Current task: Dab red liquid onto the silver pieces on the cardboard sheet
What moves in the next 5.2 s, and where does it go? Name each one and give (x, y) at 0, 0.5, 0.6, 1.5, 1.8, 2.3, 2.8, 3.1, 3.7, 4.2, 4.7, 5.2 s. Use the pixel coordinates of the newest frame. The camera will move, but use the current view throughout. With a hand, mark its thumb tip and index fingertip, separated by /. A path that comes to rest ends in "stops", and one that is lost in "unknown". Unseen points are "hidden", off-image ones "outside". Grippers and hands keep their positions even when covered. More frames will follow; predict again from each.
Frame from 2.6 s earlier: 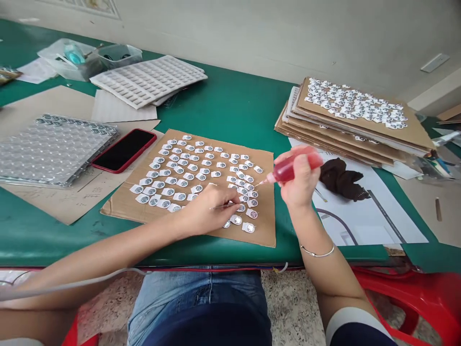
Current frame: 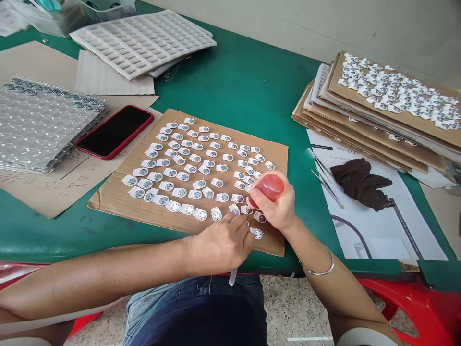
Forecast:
red squeeze bottle: (267, 189) (267, 187) (268, 187) (267, 188) (270, 186) (271, 186) (268, 188) (322, 209) (290, 226) stops
metal tweezers: (237, 258) (237, 256) (236, 257) (237, 256) (237, 254) (237, 253) (233, 231) (239, 207) (231, 203) stops
left hand: (247, 237)/(246, 236) (246, 237)/(243, 239) (245, 237)/(243, 238) (245, 236)/(245, 237) (245, 236)/(244, 238) (242, 234)/(241, 238) (241, 224)/(242, 230) (244, 212)/(244, 220) (243, 210)/(243, 216) stops
right hand: (249, 191)/(259, 182) (250, 187)/(261, 180) (251, 186)/(261, 180) (249, 190)/(260, 182) (253, 186)/(263, 179) (253, 187)/(265, 180) (250, 196)/(263, 182) (308, 207)/(316, 184) (276, 220)/(286, 216) (273, 219)/(282, 213) stops

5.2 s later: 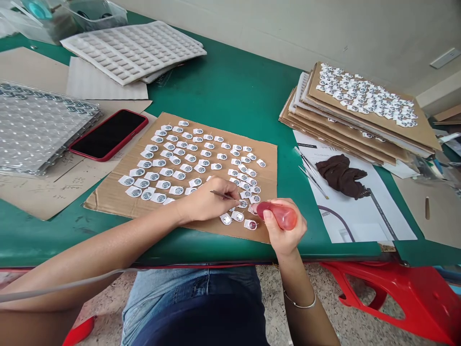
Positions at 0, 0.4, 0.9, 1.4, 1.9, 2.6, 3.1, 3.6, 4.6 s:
red squeeze bottle: (277, 214) (277, 216) (277, 215) (277, 216) (276, 217) (273, 217) (273, 217) (272, 216) (341, 178)
metal tweezers: (225, 196) (225, 195) (225, 195) (225, 194) (225, 194) (225, 195) (225, 194) (225, 194) (203, 166)
left hand: (238, 202)/(237, 208) (237, 202)/(238, 207) (237, 203)/(238, 207) (236, 202)/(238, 207) (237, 202)/(237, 206) (236, 202)/(237, 207) (236, 202)/(238, 207) (236, 202)/(237, 207) (230, 175)/(225, 173)
right hand: (264, 211)/(273, 205) (265, 212)/(273, 206) (265, 212)/(273, 206) (264, 212)/(272, 207) (264, 213)/(272, 207) (260, 214)/(268, 207) (260, 215)/(268, 207) (258, 215)/(267, 206) (349, 176)/(337, 167)

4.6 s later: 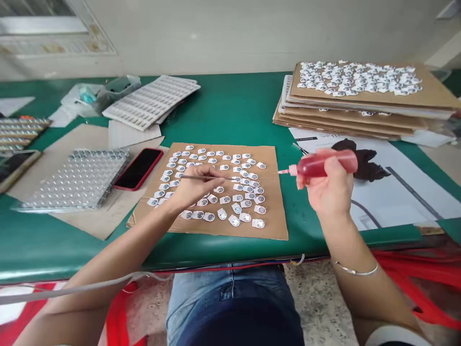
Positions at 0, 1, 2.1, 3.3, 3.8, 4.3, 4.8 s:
red squeeze bottle: (323, 164) (291, 158) (284, 162) (262, 175) stops
metal tweezers: (205, 178) (237, 204) (240, 216) (248, 230) stops
left hand: (228, 181)/(225, 180) (246, 198)/(248, 203) (246, 205)/(247, 212) (250, 214)/(250, 217) stops
right hand: (327, 161)/(319, 155) (292, 150)/(287, 153) (282, 157)/(280, 157) (250, 178)/(257, 172) (250, 178)/(257, 173) (250, 176)/(258, 172) (252, 175)/(260, 171)

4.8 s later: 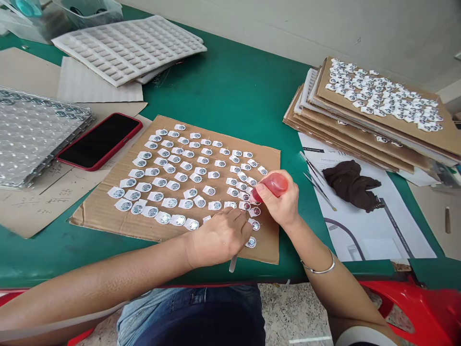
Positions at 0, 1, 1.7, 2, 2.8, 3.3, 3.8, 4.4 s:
red squeeze bottle: (270, 186) (272, 187) (270, 191) (273, 198) (285, 214) stops
metal tweezers: (237, 248) (235, 244) (235, 200) (243, 183) (233, 182) stops
left hand: (241, 229)/(241, 233) (241, 229)/(241, 232) (243, 207)/(243, 212) (247, 202)/(246, 203) (244, 201)/(242, 201) stops
right hand: (255, 186)/(265, 181) (257, 186)/(267, 182) (252, 197)/(263, 186) (252, 205)/(265, 187) (271, 210)/(278, 205) stops

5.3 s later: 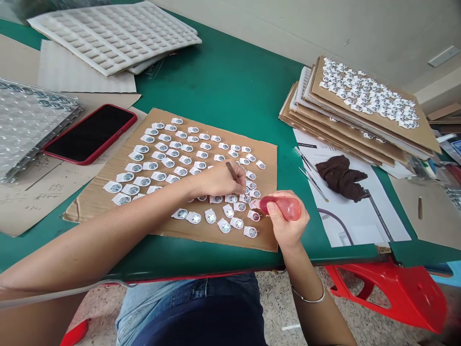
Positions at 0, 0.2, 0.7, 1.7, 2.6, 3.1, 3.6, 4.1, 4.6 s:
red squeeze bottle: (281, 207) (280, 206) (279, 206) (312, 199) (313, 194) (312, 194) (301, 193) (339, 157) (301, 155)
metal tweezers: (234, 175) (234, 175) (234, 175) (224, 158) (159, 147) (171, 150) (169, 159) (226, 175) (228, 184)
left hand: (245, 193)/(243, 193) (245, 192)/(243, 193) (246, 193)/(243, 193) (244, 174)/(242, 173) (181, 143)/(180, 141) (181, 148)/(184, 147) (191, 156)/(192, 155) (243, 178)/(244, 179) (242, 187)/(243, 191)
right hand: (267, 202)/(274, 198) (266, 202)/(274, 198) (265, 203)/(272, 198) (333, 193)/(313, 192) (335, 189)/(314, 189) (334, 189)/(311, 186) (322, 188)/(303, 185) (348, 148)/(321, 153) (309, 139)/(297, 148)

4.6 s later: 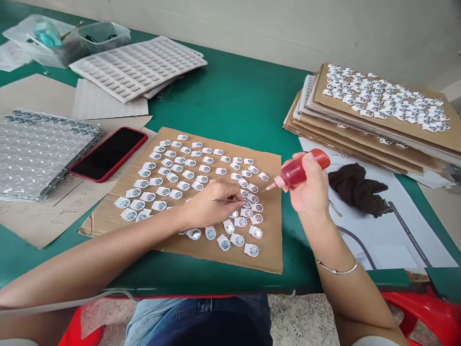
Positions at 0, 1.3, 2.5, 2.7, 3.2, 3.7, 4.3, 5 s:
red squeeze bottle: (301, 170) (273, 179) (262, 184) (262, 184) (263, 183) (265, 181) (267, 181) (266, 185)
metal tweezers: (227, 200) (238, 240) (241, 254) (241, 254) (241, 253) (240, 253) (240, 252) (234, 237)
left hand: (241, 203)/(243, 206) (238, 222)/(239, 229) (247, 229)/(244, 231) (247, 229)/(244, 231) (247, 228)/(244, 231) (247, 228)/(244, 231) (246, 227)/(243, 230) (239, 219)/(239, 227)
right hand: (308, 154)/(296, 163) (264, 173)/(268, 173) (248, 183)/(257, 182) (249, 182)/(258, 181) (249, 181)/(259, 180) (251, 179)/(261, 179) (253, 180)/(263, 179) (250, 186)/(261, 182)

